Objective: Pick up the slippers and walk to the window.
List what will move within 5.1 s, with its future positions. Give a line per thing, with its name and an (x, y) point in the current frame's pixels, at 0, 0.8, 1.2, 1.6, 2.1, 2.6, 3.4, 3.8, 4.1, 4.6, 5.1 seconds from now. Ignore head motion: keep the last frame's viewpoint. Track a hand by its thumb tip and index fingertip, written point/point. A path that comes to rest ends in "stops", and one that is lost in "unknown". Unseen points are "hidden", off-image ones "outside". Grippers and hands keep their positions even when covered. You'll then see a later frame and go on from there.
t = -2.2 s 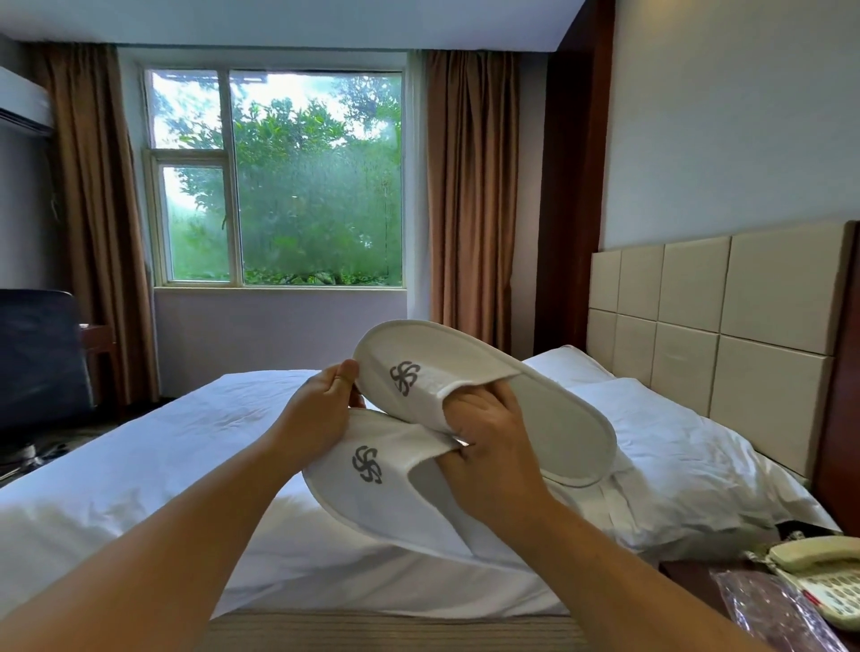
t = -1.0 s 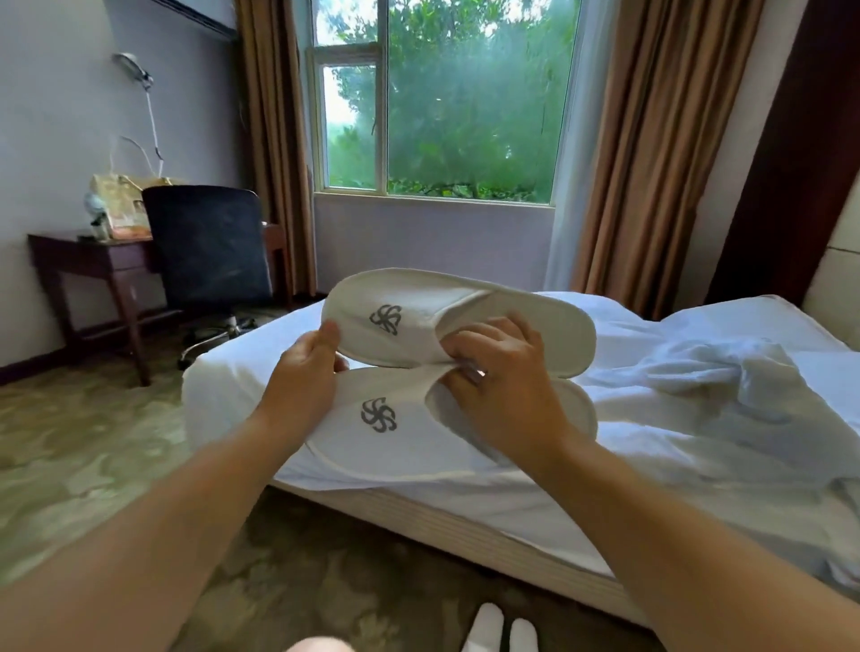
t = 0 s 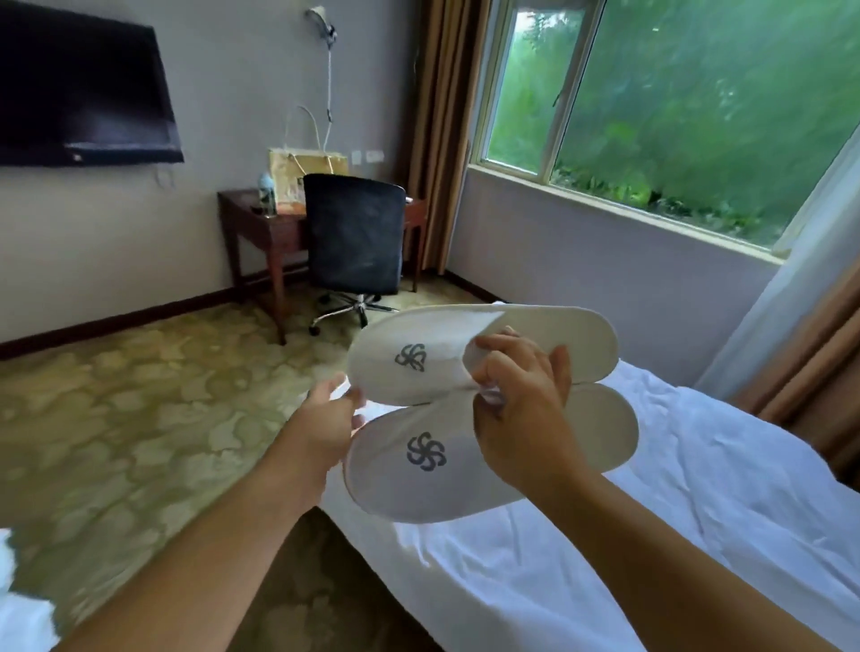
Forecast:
white slipper with gray logo: (481, 350) (340, 153) (282, 118) (211, 102) (245, 103) (305, 116) (373, 123) (428, 147) (452, 133) (484, 134) (523, 149)
white slipper with gray logo: (481, 450) (335, 241) (289, 187) (216, 157) (238, 142) (294, 143) (356, 145) (409, 165) (436, 153) (470, 150) (508, 163)
left hand: (361, 379)/(362, 379) (191, 126)/(227, 162) (160, 85)/(179, 122) (109, 80)/(139, 104) (178, 68)/(199, 107) (259, 91)/(266, 107) (341, 107)/(348, 124) (404, 134)/(405, 145) (425, 120)/(428, 135) (462, 124)/(467, 133) (504, 140)/(508, 145)
right hand: (473, 395)/(469, 388) (341, 202)/(328, 176) (293, 166)/(288, 149) (224, 146)/(219, 133) (255, 132)/(245, 126) (306, 137)/(302, 132) (371, 144)/(367, 139) (424, 165)/(421, 161) (448, 150)/(446, 146) (481, 144)/(478, 141) (520, 161)/(516, 158)

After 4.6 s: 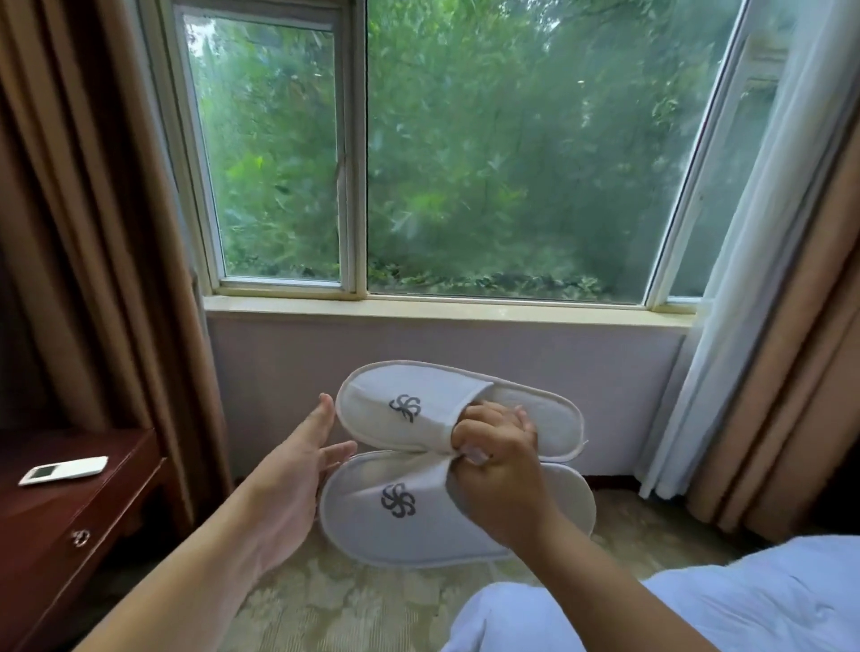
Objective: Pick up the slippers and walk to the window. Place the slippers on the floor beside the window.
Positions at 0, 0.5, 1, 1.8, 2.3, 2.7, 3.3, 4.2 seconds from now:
white slipper with gray logo: (460, 410) (478, 344) (476, 300) (557, 313) (635, 332) (677, 377) (663, 426) (655, 531)
white slipper with gray logo: (453, 508) (469, 407) (471, 346) (536, 339) (606, 353) (640, 387) (624, 428) (625, 536)
left hand: (329, 394)/(352, 404) (405, 331)/(424, 342) (422, 284)/(433, 297) (524, 295)/(532, 308) (604, 306)/(601, 324) (652, 346)/(650, 365) (651, 396)/(641, 412) (640, 495)/(632, 508)
right hand: (468, 454)/(456, 451) (481, 373)/(470, 371) (477, 321)/(469, 318) (549, 327)/(541, 320) (622, 342)/(613, 331) (658, 379)/(656, 371) (644, 424)/(646, 417) (644, 529)/(644, 522)

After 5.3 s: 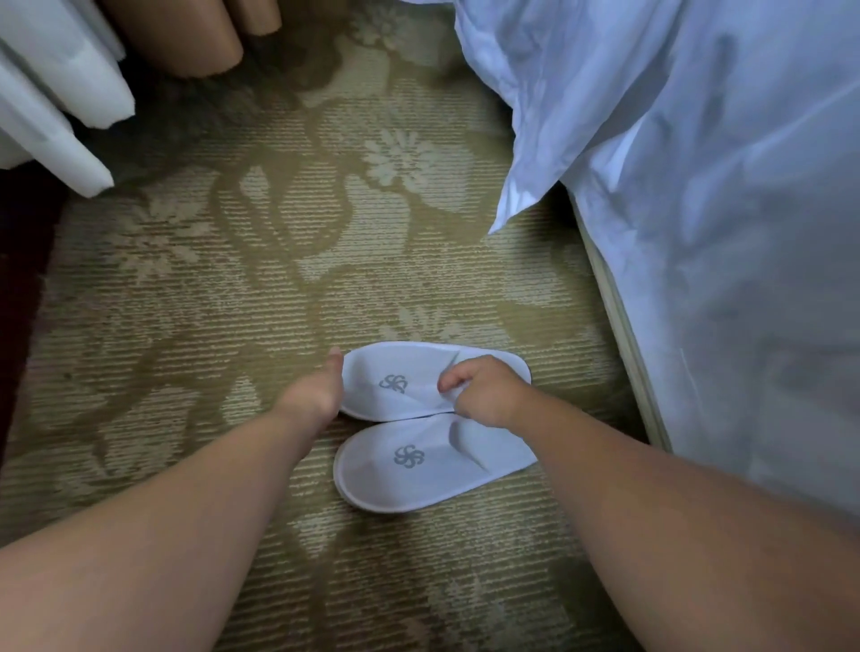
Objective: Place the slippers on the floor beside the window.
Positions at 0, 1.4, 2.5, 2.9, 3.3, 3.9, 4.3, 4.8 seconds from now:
white slipper with gray logo: (433, 379) (439, 350) (462, 333) stops
white slipper with gray logo: (435, 461) (439, 459) (439, 459) (439, 459) (439, 459) (439, 459) (441, 459) (473, 441)
left hand: (333, 346)/(329, 383) (353, 284)/(347, 316) (370, 256)/(366, 289) (370, 262)/(365, 293) (371, 261)/(364, 291) (366, 292)/(354, 321) (353, 389)/(338, 418) (391, 358)/(377, 386)
right hand: (466, 405)/(443, 399) (541, 257)/(549, 314) (552, 247)/(556, 298) (551, 243)/(559, 291) (550, 248)/(561, 290) (561, 271)/(568, 323) (540, 352)/(543, 397) (557, 372)/(570, 422)

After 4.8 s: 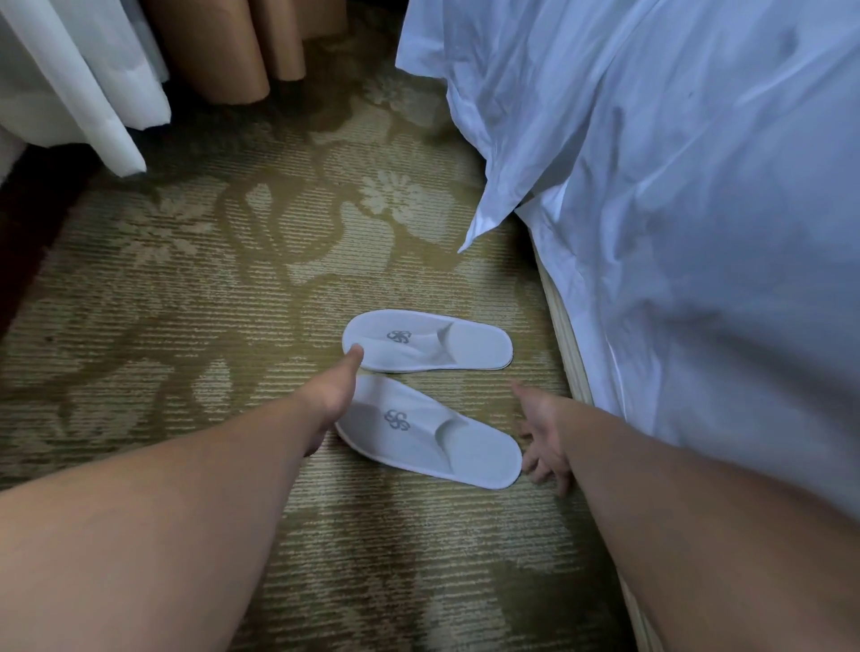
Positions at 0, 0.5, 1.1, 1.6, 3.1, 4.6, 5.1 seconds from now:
white slipper with gray logo: (427, 434) (426, 426) (429, 410) (428, 405) stops
left hand: (361, 344)/(345, 377) (352, 328)/(351, 356) (354, 332)/(350, 360) (356, 335)/(353, 364) (340, 314)/(342, 369) (346, 274)/(334, 318) (348, 274)/(336, 313)
right hand: (507, 376)/(519, 430) (515, 369)/(529, 415) (518, 346)/(528, 383) (519, 328)/(524, 361) (515, 322)/(523, 354) (504, 275)/(518, 318) (505, 281)/(519, 320)

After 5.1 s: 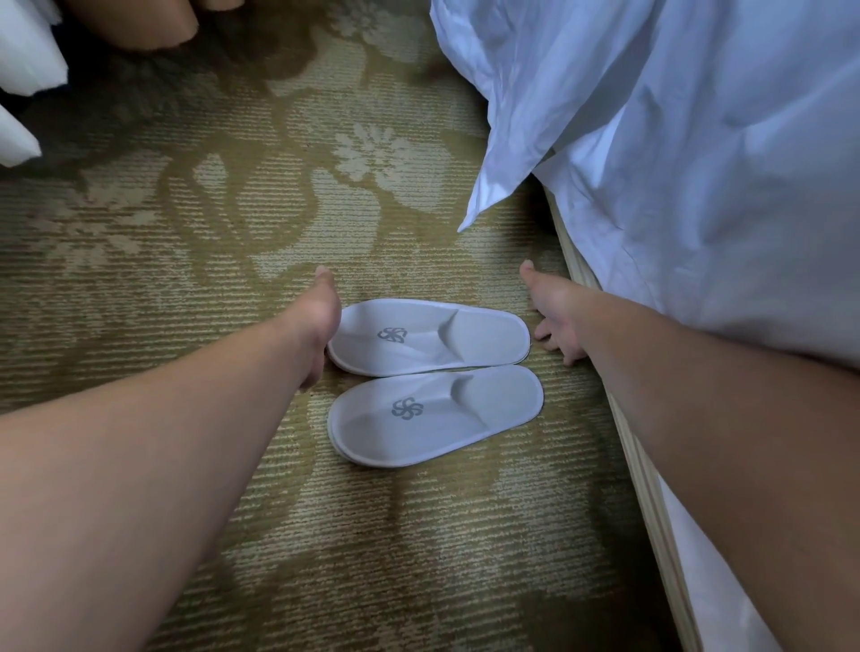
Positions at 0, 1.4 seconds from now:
left hand: (323, 268)/(317, 312) (340, 335)/(330, 386)
right hand: (519, 260)/(536, 303) (525, 312)/(542, 352)

